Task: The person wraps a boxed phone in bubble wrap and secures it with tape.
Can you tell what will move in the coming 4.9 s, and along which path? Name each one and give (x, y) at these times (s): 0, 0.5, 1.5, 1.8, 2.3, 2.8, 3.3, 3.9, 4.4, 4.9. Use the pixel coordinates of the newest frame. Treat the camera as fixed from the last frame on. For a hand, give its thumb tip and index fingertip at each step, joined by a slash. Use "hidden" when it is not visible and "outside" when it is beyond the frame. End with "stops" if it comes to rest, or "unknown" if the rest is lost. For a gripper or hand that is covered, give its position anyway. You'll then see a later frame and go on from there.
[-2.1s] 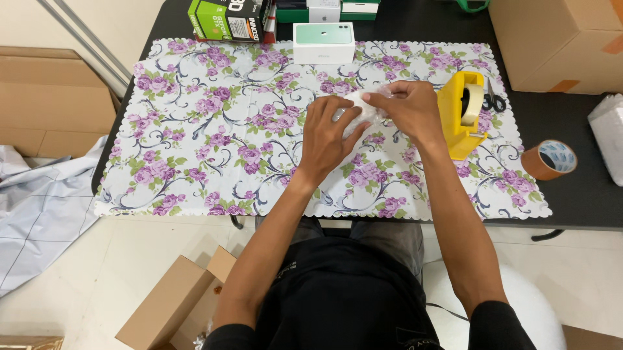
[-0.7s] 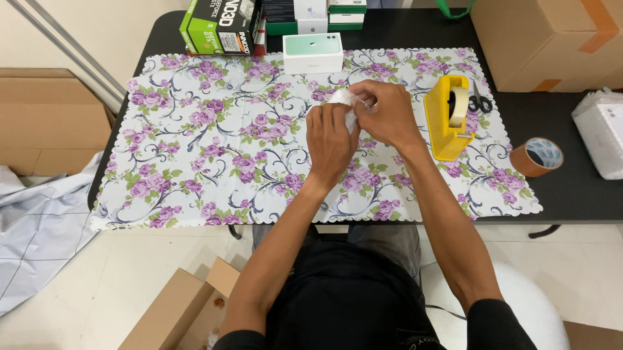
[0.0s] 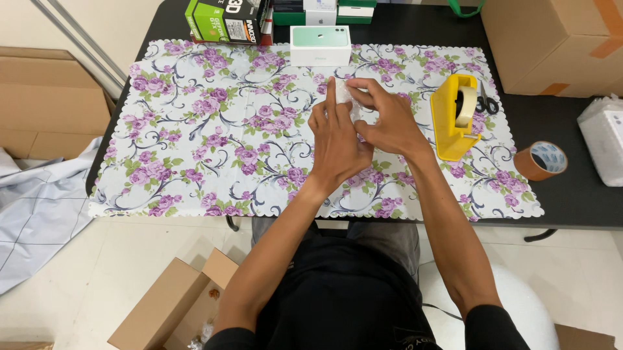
bubble-wrapped green phone box: (345, 105) (346, 114) (344, 121) (352, 119) (434, 122) (443, 131) (450, 134) stops
left hand: (359, 139)/(349, 110) (340, 131)/(350, 105) (364, 134)/(350, 96) (367, 135)/(358, 100) (445, 139)/(439, 104) (455, 144)/(449, 115) (455, 146)/(450, 117) (449, 140)/(442, 110) (450, 145)/(445, 115) (450, 150)/(445, 121)
right hand: (361, 124)/(345, 83) (350, 128)/(342, 80) (357, 123)/(358, 91) (365, 123)/(378, 88) (446, 126)/(482, 89) (460, 135)/(467, 116) (470, 126)/(467, 132) (468, 141)/(462, 145) (462, 143)/(465, 146) (472, 144)/(473, 140)

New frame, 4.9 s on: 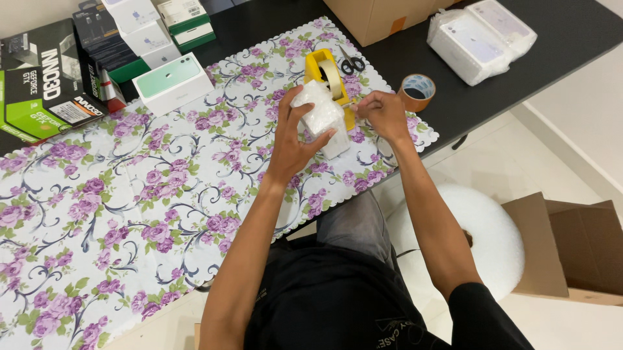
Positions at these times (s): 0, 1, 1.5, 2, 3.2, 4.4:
bubble-wrapped green phone box: (323, 118) (264, 131) (263, 131) (261, 130) (243, 125) (213, 159)
left hand: (334, 128)/(314, 107) (282, 145)/(271, 136) (285, 141)/(275, 134) (282, 139)/(269, 132) (262, 138)/(251, 117) (238, 182)/(185, 166)
right hand: (355, 109)/(354, 104) (269, 119)/(271, 105) (281, 124)/(290, 109) (283, 126)/(293, 111) (263, 135)/(277, 127) (233, 167)/(227, 129)

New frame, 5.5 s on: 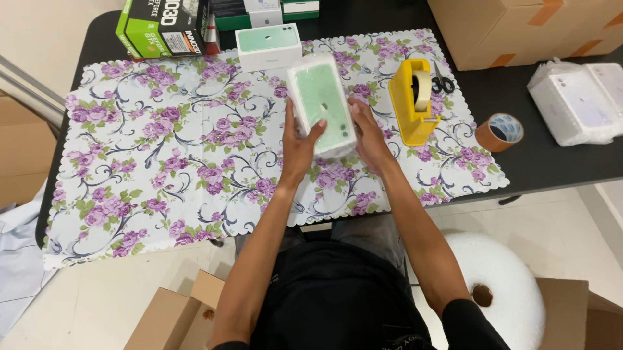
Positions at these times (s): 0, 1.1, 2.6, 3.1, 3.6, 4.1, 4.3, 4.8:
bubble-wrapped green phone box: (321, 107) (328, 116) (343, 123) (344, 134) (356, 130) (380, 131) (390, 132) (353, 78)
left hand: (332, 117)/(297, 93) (326, 146)/(301, 113) (354, 176)/(330, 131) (349, 194)/(326, 135) (347, 180)/(342, 136) (370, 182)/(368, 137) (371, 179)/(375, 142) (361, 146)/(335, 85)
right hand: (352, 110)/(342, 100) (325, 98)/(323, 55) (346, 60)/(334, 63) (353, 55)/(325, 78) (365, 52)/(344, 74) (440, 37)/(391, 80) (447, 36)/(407, 83) (365, 95)/(381, 49)

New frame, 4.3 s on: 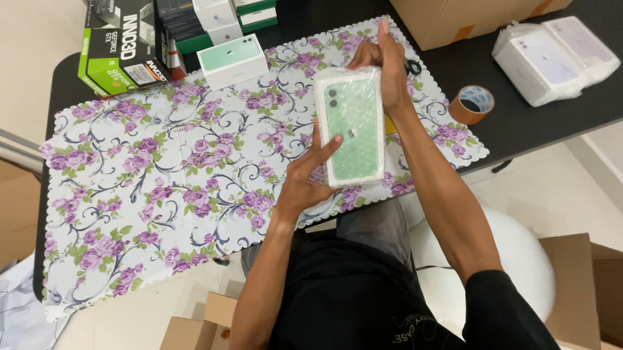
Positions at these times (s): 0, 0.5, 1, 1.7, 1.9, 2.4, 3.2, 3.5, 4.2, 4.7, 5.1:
bubble-wrapped green phone box: (351, 126) (306, 82) (313, 76) (462, 24) (525, 27) (567, 38) (580, 39) (588, 27) stops
yellow tape dispenser: (391, 115) (391, 115) (391, 115) (391, 115) (391, 115) (391, 115) (391, 115) (391, 115) (389, 75) (395, 29) outside
left hand: (344, 176)/(337, 139) (325, 146)/(286, 93) (302, 82)/(279, 50) (472, 33)/outside (544, 30)/(505, 5) (595, 31)/(539, 32) (595, 29)/(555, 34) (565, 30)/(539, 25) (382, 130)/(378, 105) (379, 149)/(367, 114) (368, 101)/(364, 61)
right hand: (382, 26)/(358, 77) (318, 96)/(327, 48) (317, 90)/(336, 40) (475, 46)/(505, 26) (547, 44)/(570, 49) (622, 40)/outside outside (621, 46)/outside (376, 117)/(400, 92) (388, 79)/(406, 62) (387, 26)/(403, 12)

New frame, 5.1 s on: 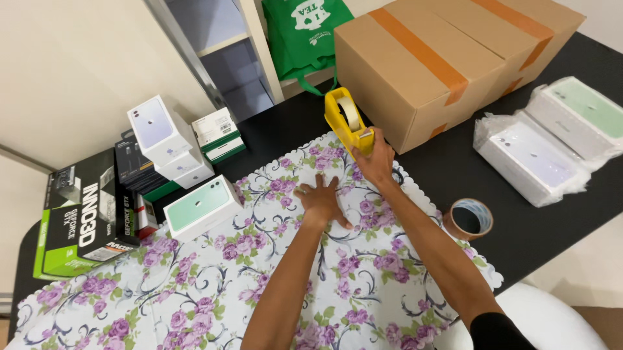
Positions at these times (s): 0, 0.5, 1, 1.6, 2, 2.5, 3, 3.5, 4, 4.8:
yellow tape dispenser: (349, 122) (345, 100) (339, 96) stops
black-handled scissors: (386, 176) (386, 176) (381, 158) (381, 162) (413, 157) (422, 162) stops
brown packing tape roll: (468, 219) (468, 219) (468, 219) (468, 219) (468, 219) (468, 219) (462, 194) (351, 141) (300, 112) (299, 105)
left hand: (348, 229)/(336, 178) (347, 224)/(339, 177) (350, 207)/(341, 182) (387, 235)/(374, 192) (379, 235)/(371, 191) (410, 226)/(398, 183) (447, 219)/(442, 179) (349, 220)/(319, 173) (302, 214)/(305, 172) (316, 218)/(308, 185)
right hand: (352, 146)/(366, 130) (349, 124)/(361, 107) (375, 164)/(378, 148) (373, 175)/(387, 156) (418, 173)/(417, 163) (437, 196)/(473, 166) (450, 209)/(477, 175) (341, 158)/(360, 125) (290, 124)/(310, 98) (345, 168)/(356, 141)

